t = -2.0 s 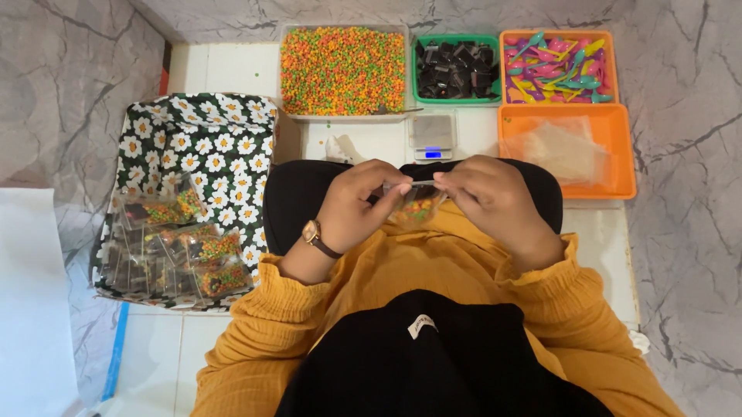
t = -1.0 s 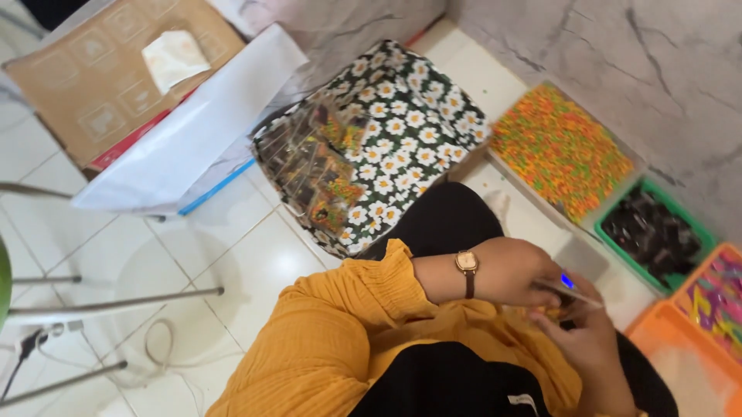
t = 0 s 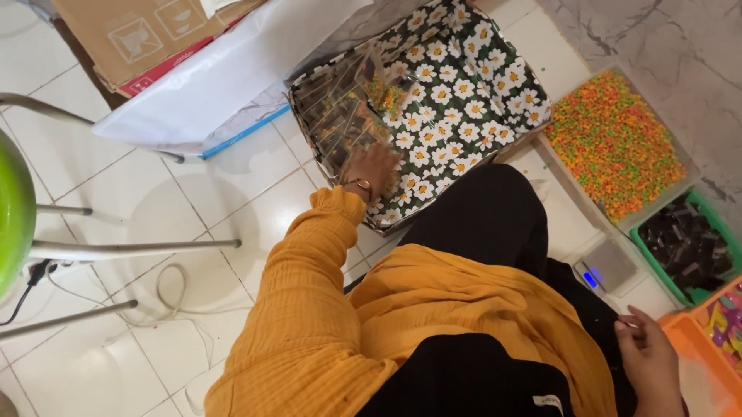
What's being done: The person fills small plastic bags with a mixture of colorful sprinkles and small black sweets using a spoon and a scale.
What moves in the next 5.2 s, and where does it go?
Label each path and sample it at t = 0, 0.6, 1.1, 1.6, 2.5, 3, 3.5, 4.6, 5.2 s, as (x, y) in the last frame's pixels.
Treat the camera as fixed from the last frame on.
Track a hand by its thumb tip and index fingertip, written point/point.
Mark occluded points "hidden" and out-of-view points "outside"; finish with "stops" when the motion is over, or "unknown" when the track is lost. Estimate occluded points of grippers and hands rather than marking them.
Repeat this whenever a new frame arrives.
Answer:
filled clear bag of sprinkles: (380, 176) hidden hidden hidden (306, 390) stops
small clear plastic bag: hidden hidden hidden (504, 73) (460, 178) (489, 222) (493, 215) (459, 186) (340, 181)
left hand: (379, 184)/(392, 158) (293, 355)/(282, 352) (295, 258)/(289, 251) (301, 251)/(295, 249) (490, 182)/(440, 144) (510, 224)/(481, 189) (449, 233)/(430, 219) (470, 194)/(454, 160) (357, 180)/(316, 166)
right hand: (620, 321)/(629, 307) (486, 124)/(484, 117) (520, 107)/(518, 97) (496, 97)/(479, 91) (519, 179)/(489, 133) (498, 218)/(486, 229) (539, 199)/(520, 214) (488, 207)/(465, 192) (455, 40)/(450, 28)

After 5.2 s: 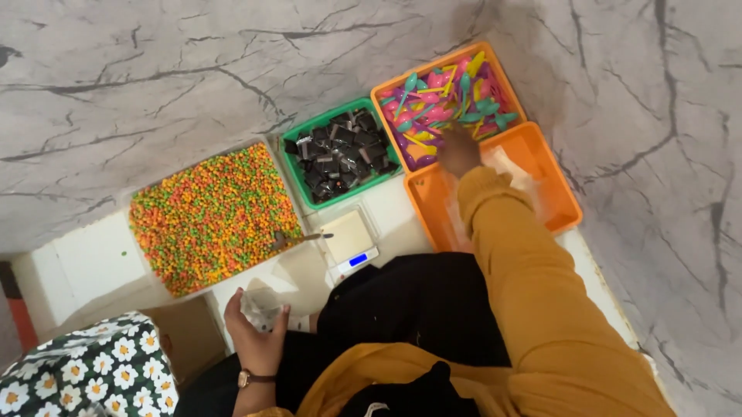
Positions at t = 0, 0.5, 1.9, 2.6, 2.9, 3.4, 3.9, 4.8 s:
small clear plastic bag: (262, 310) (266, 308) (303, 368) (303, 370) (305, 363) (307, 374) (305, 356) (216, 260)
small pink plastic spoon: hidden hidden (306, 359) (297, 364) (299, 357) (322, 343) (301, 352) (217, 259)
left hand: (284, 309)/(237, 291) (288, 309)/(244, 289) (319, 364)/(278, 375) (321, 354)/(282, 351) (321, 355)/(284, 353) (317, 362)/(284, 362) (318, 362)/(287, 362) (238, 260)/(182, 248)
right hand: (437, 148)/(436, 132) (443, 145)/(440, 137) (316, 360)/(313, 342) (311, 360)/(306, 363) (317, 357)/(314, 352) (337, 335)/(341, 336) (321, 339)/(331, 330) (318, 238)/(336, 218)

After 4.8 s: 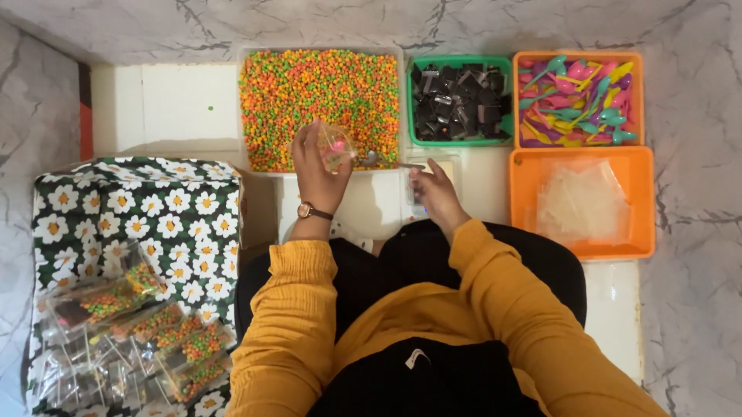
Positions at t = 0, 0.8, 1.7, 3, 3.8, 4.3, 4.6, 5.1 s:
small clear plastic bag: (335, 147) (330, 133) (332, 137) (360, 148) (347, 136) (347, 136) (349, 138) (361, 150)
small pink plastic spoon: (337, 146) (332, 130) (334, 135) (356, 152) (347, 143) (341, 137) (344, 139) (355, 153)
metal spoon: (394, 163) (331, 64) (384, 89) (412, 125) (394, 116) (396, 150) (400, 148) (405, 132)
left hand: (349, 157)/(316, 119) (346, 141)/(309, 106) (347, 147)/(313, 111) (367, 168)/(355, 134) (355, 148)/(339, 120) (362, 146)/(333, 111) (362, 148)/(336, 112) (370, 167)/(353, 131)
right hand: (413, 173)/(428, 163) (353, 89)/(340, 79) (399, 98)/(393, 90) (453, 126)/(446, 123) (435, 131)/(429, 125) (425, 154)/(417, 152) (437, 155)/(429, 150) (444, 132)/(435, 127)

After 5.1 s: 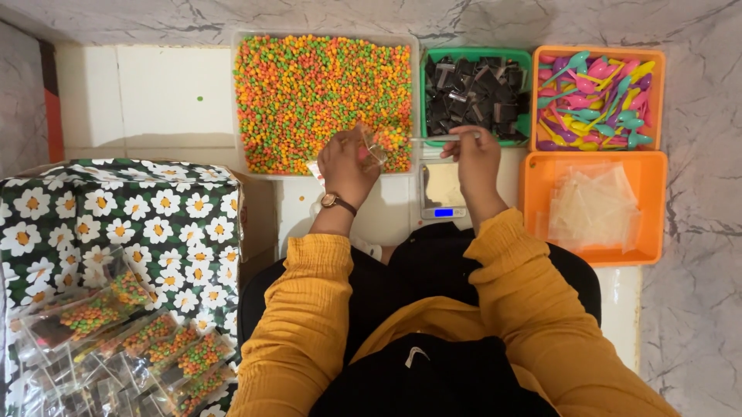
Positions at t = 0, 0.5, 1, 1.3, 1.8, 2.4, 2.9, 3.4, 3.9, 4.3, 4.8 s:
small clear plastic bag: (368, 149) (354, 137) (351, 135) (356, 136) (367, 144) (348, 129) (346, 132) (363, 138) (369, 142) (354, 135) (396, 154)
small pink plastic spoon: (362, 153) (357, 143) (351, 129) (354, 131) (361, 147) (360, 138) (358, 128) (365, 140) hidden hidden hidden
metal spoon: (424, 139) (418, 124) (405, 162) (416, 150) (429, 129) (420, 113) (405, 158) (424, 133) (416, 133) (428, 125) (417, 135)
left hand: (378, 168)/(360, 129) (369, 144)/(341, 116) (374, 140)/(323, 106) (376, 145)/(337, 110) (376, 161)/(358, 123) (364, 137)/(331, 108) (369, 139)/(328, 111) (381, 150)/(349, 115) (385, 159)/(359, 122) (376, 141)/(343, 120) (407, 175)/(392, 134)
right hand: (462, 136)/(452, 131) (456, 134)/(446, 129) (438, 157)/(427, 157) (452, 149)/(440, 148) (481, 116)/(466, 120) (466, 128)/(452, 119) (432, 153)/(419, 152) (472, 133)/(459, 131) (455, 130)/(441, 129) (475, 132)/(460, 129) (413, 165)/(419, 151)

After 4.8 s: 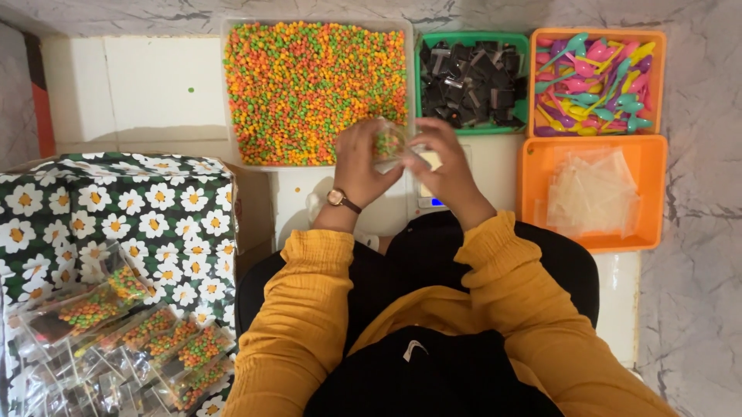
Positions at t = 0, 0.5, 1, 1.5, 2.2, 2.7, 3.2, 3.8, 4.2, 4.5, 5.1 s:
small clear plastic bag: (391, 145) (428, 163) (450, 171) (447, 168) (455, 167) (403, 194) (403, 191) (407, 192) (425, 235) (442, 299) (474, 414)
small pink plastic spoon: hidden hidden hidden hidden hidden hidden (410, 194) (416, 196) (434, 239) (446, 315) hidden
metal spoon: (412, 125) (402, 136) (392, 146) stops
small black sweet packet: hidden hidden hidden hidden hidden hidden hidden (492, 99) (463, 244) (467, 301) outside
left hand: (402, 166)/(385, 124) (434, 210)/(401, 125) (374, 207)/(327, 154) (332, 200)/(300, 165) (403, 223)/(378, 171) (423, 209)/(395, 164) (425, 208)/(396, 159) (432, 210)/(406, 161) (457, 260)/(434, 208) (482, 336)/(452, 279) outside/(506, 413)
right hand: (408, 156)/(413, 141) (453, 166)/(455, 155) (484, 168)/(488, 165) (520, 155)/(518, 151) (484, 168)/(486, 166) (420, 207)/(417, 195) (459, 127)/(468, 113) (490, 107)/(503, 92) (470, 235)/(462, 233) (484, 291)/(484, 285) outside

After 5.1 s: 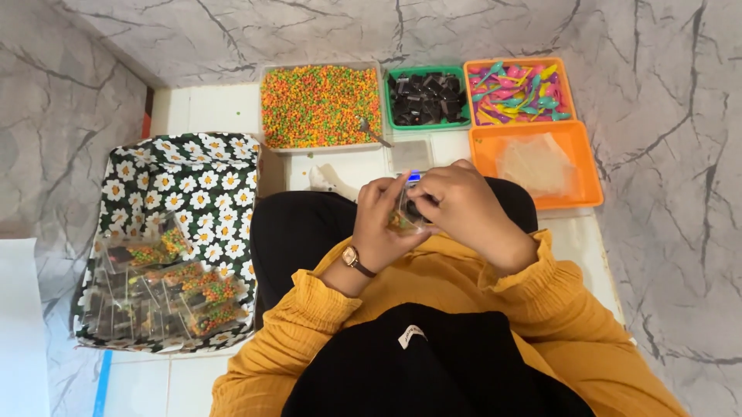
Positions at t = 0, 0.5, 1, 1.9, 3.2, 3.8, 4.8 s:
small clear plastic bag: (406, 213) (396, 208) (401, 213) (407, 235) stops
small black sweet packet: (417, 208) (397, 209) (409, 218) stops
left hand: (436, 229)/(409, 171) (415, 214)/(388, 168) (418, 217)/(391, 171) (405, 215)/(406, 206) (406, 220)/(411, 214) (405, 214)/(409, 205) (405, 215)/(407, 204)
right hand: (414, 199)/(417, 202) (407, 209)/(402, 207) (400, 228)/(394, 214) (414, 224)/(417, 216) (419, 219)/(416, 217) (416, 216)/(415, 210) (415, 214)/(414, 211)

